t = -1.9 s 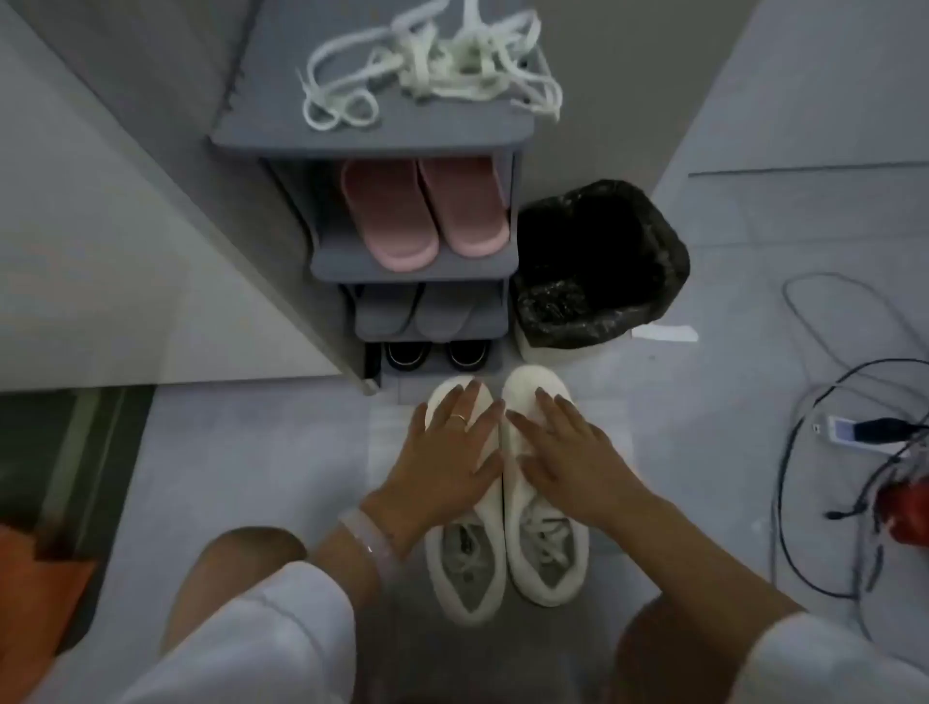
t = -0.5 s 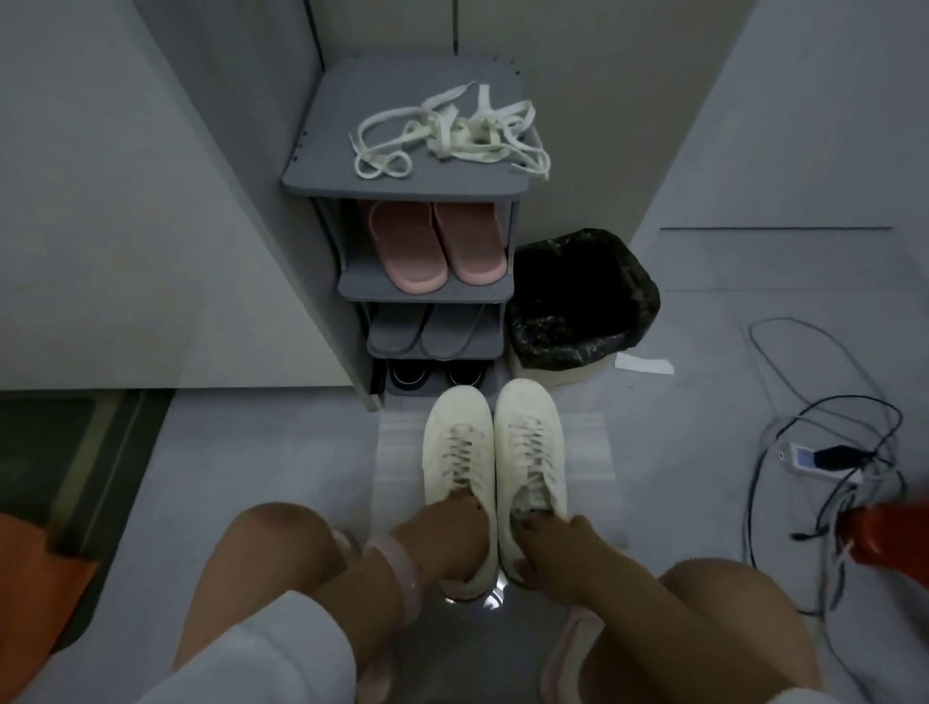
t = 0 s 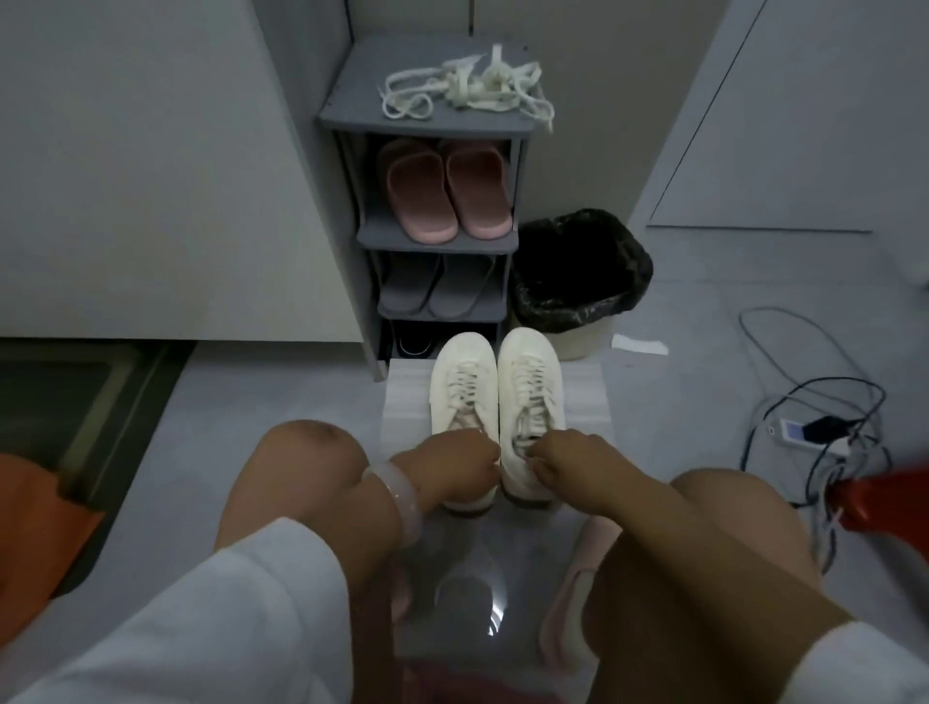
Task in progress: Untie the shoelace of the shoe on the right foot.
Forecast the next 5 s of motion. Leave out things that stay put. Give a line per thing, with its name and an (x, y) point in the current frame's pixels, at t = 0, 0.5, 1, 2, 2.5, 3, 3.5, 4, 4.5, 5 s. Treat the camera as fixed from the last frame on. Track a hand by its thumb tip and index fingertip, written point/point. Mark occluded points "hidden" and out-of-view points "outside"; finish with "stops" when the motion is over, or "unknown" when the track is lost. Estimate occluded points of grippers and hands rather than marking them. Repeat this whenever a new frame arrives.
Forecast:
white shoelace of the right sneaker: (531, 395) (531, 395) (533, 387) (534, 388) (527, 378) (524, 370) (537, 388) (535, 379) (549, 382) (555, 384)
left hand: (498, 457)/(486, 460) (482, 411)/(492, 399) (520, 412)/(536, 389) (522, 391)/(525, 389) (472, 328)/(474, 323) (466, 319)/(470, 316) (530, 412)/(522, 409) (514, 409)/(504, 415) (512, 413)/(504, 419) (507, 413)/(498, 420)
right hand: (531, 456)/(531, 458) (561, 415)/(547, 406) (548, 402)/(536, 388) (538, 408)/(549, 385) (573, 425)/(576, 411) (558, 422)/(576, 413) (554, 395)/(564, 394) (542, 401)/(555, 412) (602, 368)/(611, 380) (659, 351)/(666, 358)

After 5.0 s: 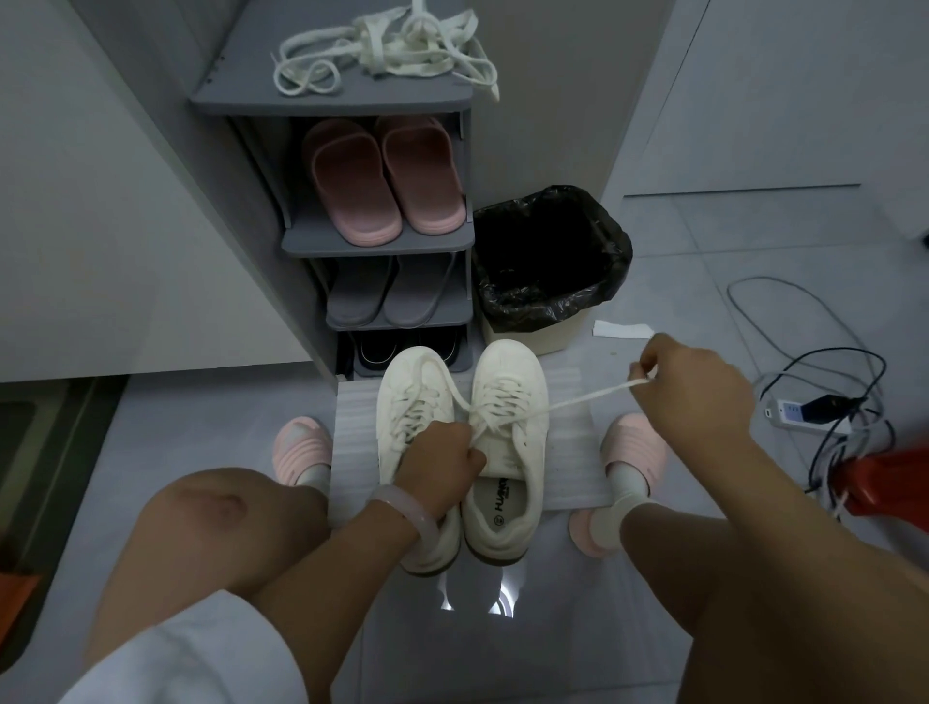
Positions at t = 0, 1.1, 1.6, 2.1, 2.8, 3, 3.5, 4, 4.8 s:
white shoelace of the right sneaker: (525, 409) (503, 410) (508, 414) (498, 403) (494, 398) (492, 397) (483, 385) (493, 399) (503, 402)
left hand: (472, 445)/(461, 459) (505, 439)/(492, 434) (503, 409)/(489, 409) (479, 395)/(478, 386) (438, 345)/(435, 362) (421, 348)/(416, 360) (399, 322)/(388, 335) (502, 442)/(479, 435) (471, 431)/(472, 400)
right hand: (645, 361)/(654, 367) (513, 456)/(535, 437) (533, 451)/(549, 436) (530, 452)/(546, 434) (536, 451)/(553, 434) (536, 453)/(551, 433) (533, 453)/(549, 434) (526, 411)/(527, 413) (572, 372)/(579, 389)

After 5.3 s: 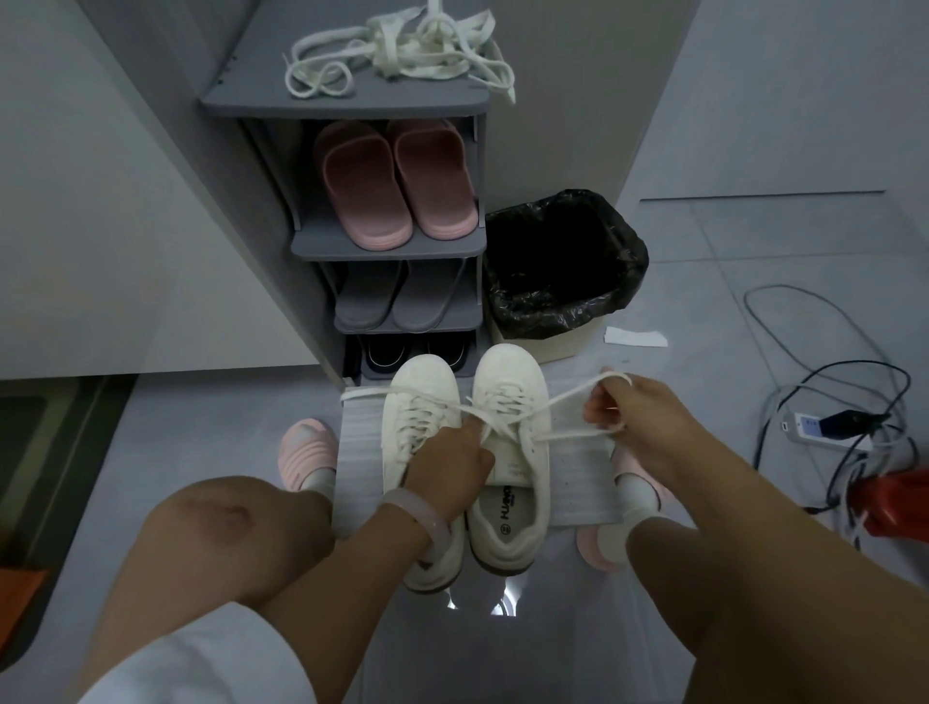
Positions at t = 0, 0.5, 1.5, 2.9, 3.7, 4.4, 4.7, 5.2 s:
white shoelace of the right sneaker: (514, 415) (512, 417) (513, 412) (515, 414) (495, 408) (481, 398) (469, 388) (496, 411)
left hand: (482, 441)/(482, 411) (484, 440)/(487, 389) (494, 408)/(492, 409) (507, 405)/(480, 411) (447, 367)/(447, 391) (397, 310)/(396, 349) (395, 308)/(356, 332) (502, 435)/(482, 436)
right hand: (596, 370)/(588, 392) (596, 383)/(613, 409) (520, 460)/(533, 437) (553, 447)/(551, 433) (560, 446)/(556, 434) (556, 453)/(554, 442) (552, 458)/(553, 446) (519, 420)/(523, 415)

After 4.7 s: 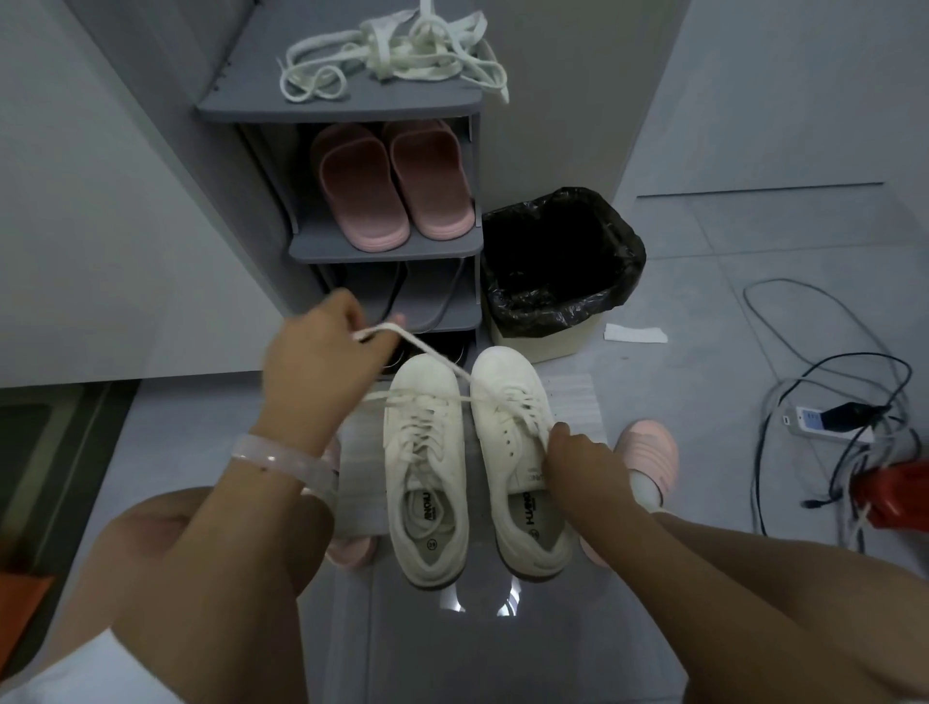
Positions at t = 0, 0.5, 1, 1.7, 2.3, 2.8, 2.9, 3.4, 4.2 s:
white shoelace of the right sneaker: (467, 386) (496, 409) (498, 414) (505, 416) (505, 412) stops
left hand: (393, 309)/(355, 333) (502, 432)/(482, 434) (495, 441)/(477, 440) (489, 434)/(468, 438) (483, 428)/(464, 439) stops
right hand: (553, 455)/(553, 443) (518, 417)/(523, 413) (517, 439)/(527, 444) (559, 408)/(574, 393) (593, 388)/(589, 376) (567, 396)/(563, 393) (599, 381)/(596, 376) (615, 396)/(617, 368) (568, 428)/(548, 393)

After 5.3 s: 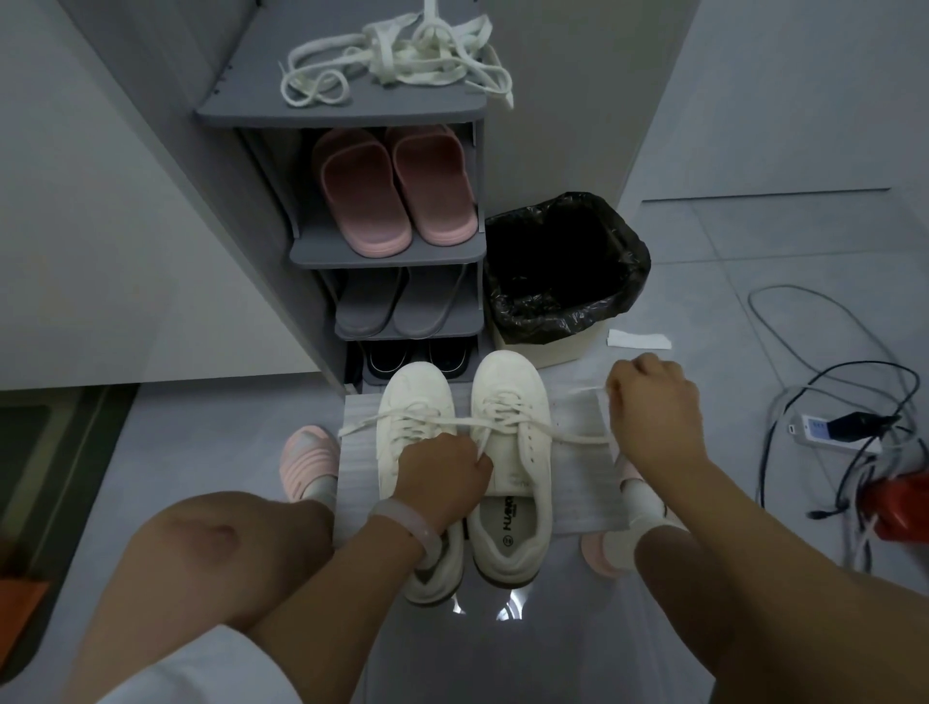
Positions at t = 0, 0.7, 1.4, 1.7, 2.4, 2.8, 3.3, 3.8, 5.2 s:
white shoelace of the right sneaker: (512, 421) (518, 418) (505, 416) (493, 405) (484, 390) (467, 385) (465, 387) (485, 408) (504, 405)
left hand: (485, 442)/(463, 459) (492, 416)/(501, 413) (469, 371)/(467, 399) (457, 336)/(452, 361) (417, 277)/(419, 344) (351, 261)/(364, 326) (365, 319)/(357, 321) (504, 464)/(476, 477) (474, 452)/(465, 449)
right hand: (624, 384)/(616, 379) (517, 465)/(532, 421) (536, 453)/(543, 424) (533, 456)/(541, 426) (536, 453)/(545, 416) (532, 458)/(543, 426) (510, 463)/(533, 438) (517, 406)/(514, 398) (569, 396)/(546, 388)

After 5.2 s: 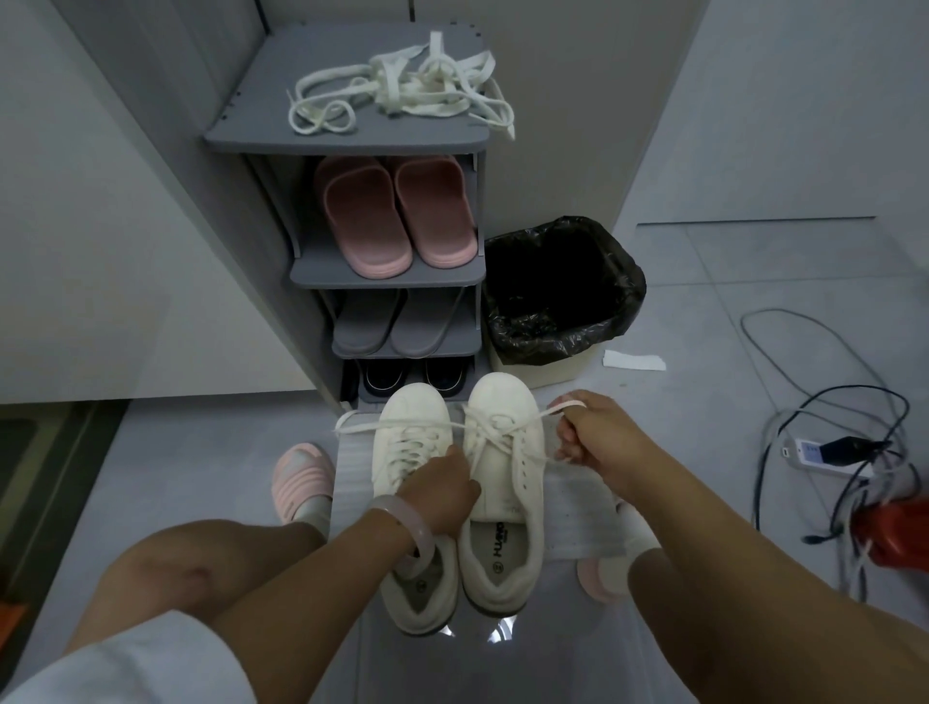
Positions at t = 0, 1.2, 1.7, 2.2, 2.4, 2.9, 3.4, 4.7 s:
left hand: (472, 476)/(463, 472) (476, 475)/(463, 472) (477, 477)/(464, 472) (483, 475)/(465, 470) (501, 435)/(476, 436) (496, 432)/(479, 440) (490, 422)/(495, 425) (494, 416)/(501, 419)
right hand: (567, 420)/(545, 413) (545, 440)/(534, 412) (576, 427)/(569, 404) (634, 431)/(629, 414) (550, 426)/(539, 396) (528, 431)/(521, 444) (512, 432)/(510, 427) (469, 460)/(487, 399)

